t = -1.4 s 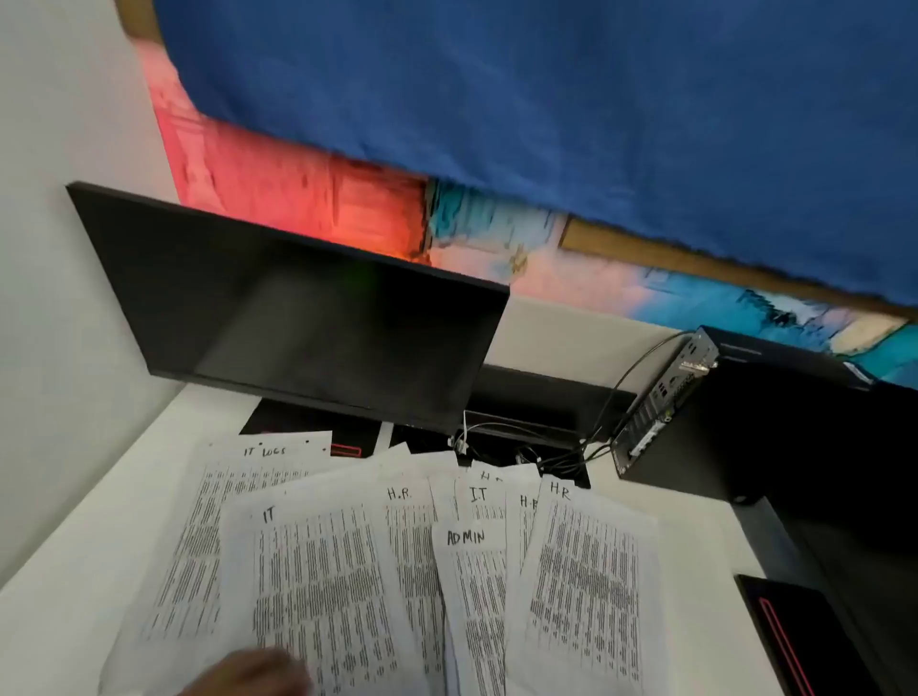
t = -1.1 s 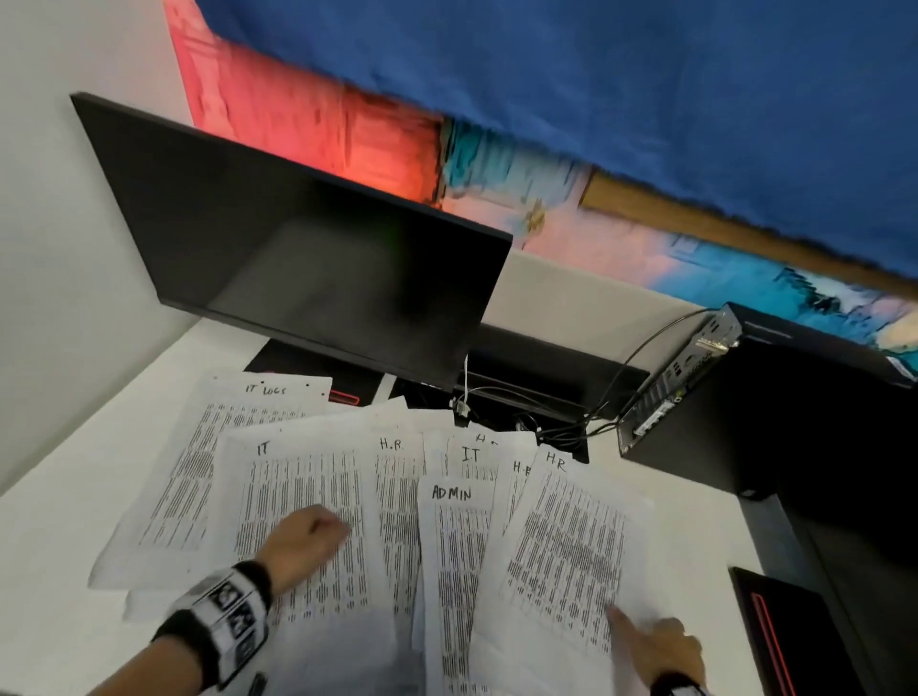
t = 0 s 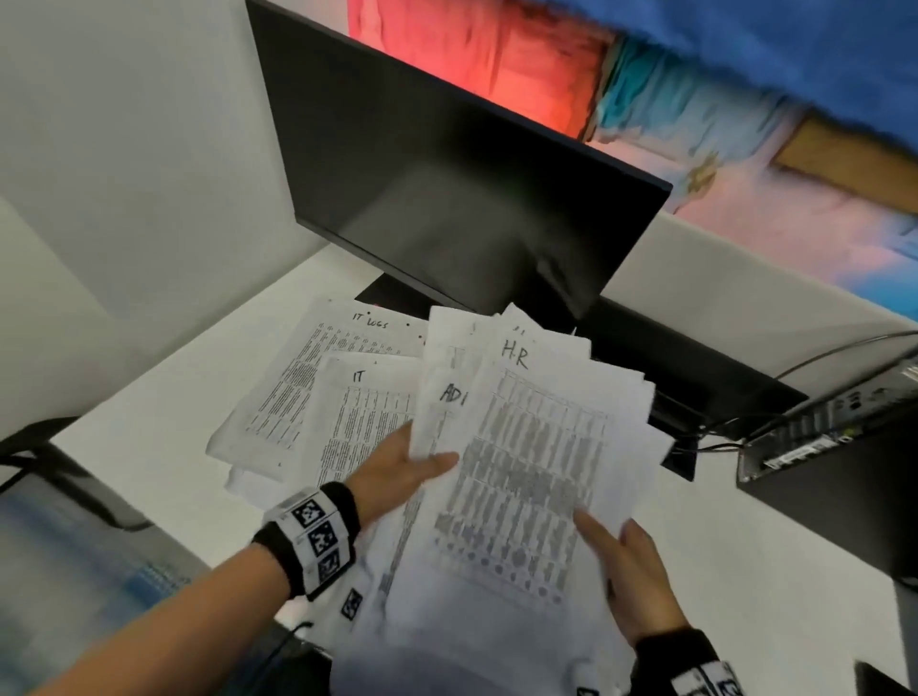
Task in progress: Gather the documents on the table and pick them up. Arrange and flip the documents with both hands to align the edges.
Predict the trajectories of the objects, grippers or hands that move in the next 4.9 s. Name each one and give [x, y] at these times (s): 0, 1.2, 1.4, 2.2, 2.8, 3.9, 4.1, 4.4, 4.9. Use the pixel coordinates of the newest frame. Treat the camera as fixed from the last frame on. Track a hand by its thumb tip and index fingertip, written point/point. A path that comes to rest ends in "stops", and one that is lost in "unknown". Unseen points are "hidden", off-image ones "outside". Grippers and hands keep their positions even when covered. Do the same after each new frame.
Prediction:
stack of printed paper documents: [495, 495] [428, 491] [426, 485] [402, 355] [453, 484] [454, 490] [448, 490] [456, 500] [480, 515]
left hand: [462, 453]/[451, 423] [321, 417]/[315, 409] [322, 412]/[322, 399] [295, 296]/[324, 291] [402, 420]/[411, 417] [411, 410]/[419, 402] [405, 421]/[408, 414] [412, 440]/[410, 436] [436, 471]/[409, 446]
right hand: [578, 515]/[572, 500] [524, 514]/[521, 525] [532, 524]/[546, 537] [534, 458]/[548, 461] [545, 499]/[541, 481] [518, 484]/[499, 476] [528, 483]/[493, 498] [496, 526]/[492, 535] [533, 506]/[545, 521]

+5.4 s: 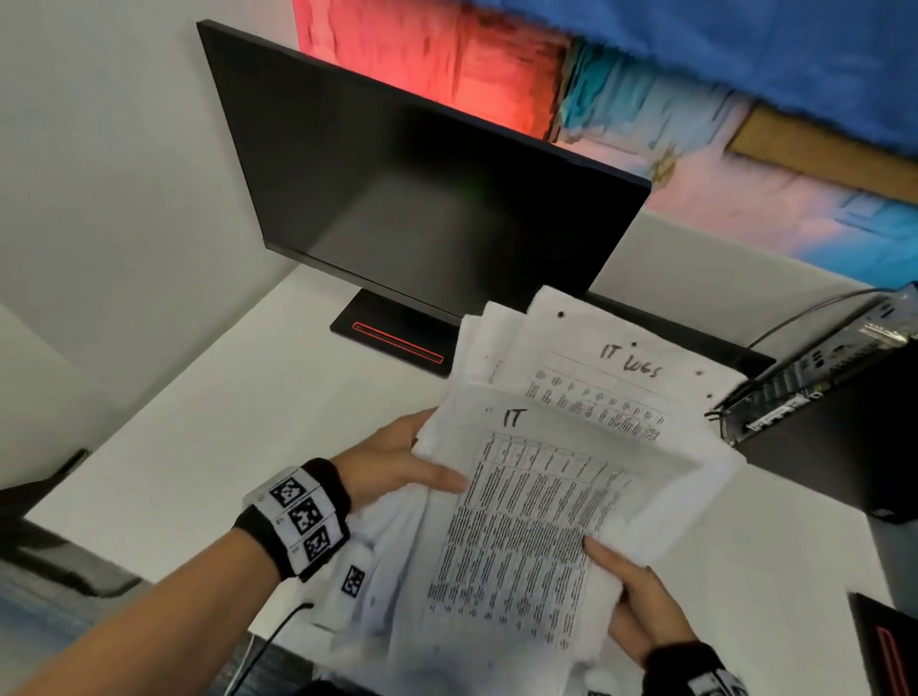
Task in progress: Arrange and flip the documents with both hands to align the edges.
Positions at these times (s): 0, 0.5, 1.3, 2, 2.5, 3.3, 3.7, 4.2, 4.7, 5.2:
stack of printed paper documents: [531, 502] [474, 332] [475, 390] [459, 372] [489, 329] [459, 287] [467, 285] [464, 321] [465, 366] [446, 375]
left hand: [461, 487]/[479, 438] [396, 337]/[390, 283] [402, 387]/[414, 353] [414, 323]/[411, 306] [420, 303]/[427, 282] [361, 241]/[364, 220] [328, 271]/[341, 249] [365, 310]/[357, 290] [366, 328]/[358, 316] [375, 325]/[343, 307]
right hand: [577, 554]/[557, 527] [548, 401]/[563, 359] [534, 428]/[551, 397] [510, 382]/[513, 357] [548, 361]/[557, 338] [512, 417]/[525, 424] [551, 362]/[554, 360] [552, 380]/[565, 357] [545, 407]/[559, 380] [532, 408]/[544, 391]

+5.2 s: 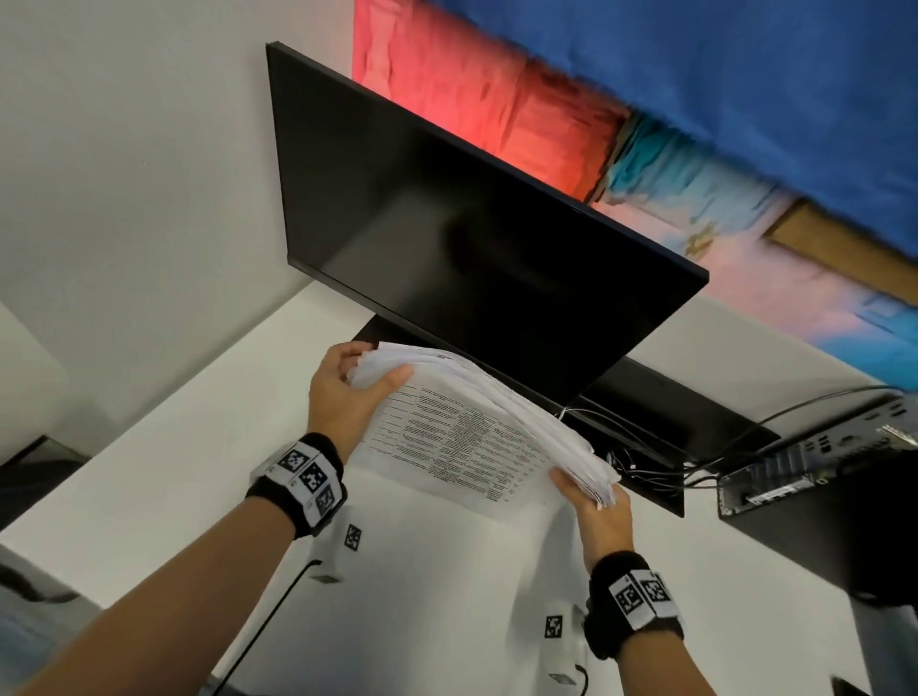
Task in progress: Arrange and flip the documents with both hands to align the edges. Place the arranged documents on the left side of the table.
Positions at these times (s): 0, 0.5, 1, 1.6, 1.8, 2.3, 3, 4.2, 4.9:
stack of printed paper documents: [473, 431] [499, 403] [484, 417] [462, 438] [462, 431] [496, 411] [483, 416] [505, 438] [468, 427]
left hand: [408, 372]/[374, 347] [413, 392]/[403, 344] [401, 386]/[391, 369] [372, 340]/[375, 352] [396, 351]/[375, 340] [405, 390]/[390, 350] [408, 385]/[402, 380] [429, 424]/[426, 396] [427, 321]/[429, 318]
right hand: [555, 472]/[570, 457] [583, 473]/[598, 433] [547, 468]/[556, 447] [598, 442]/[590, 437] [603, 438]/[600, 430] [594, 448]/[616, 433] [570, 457]/[583, 431] [565, 493]/[575, 468] [516, 413]/[503, 405]

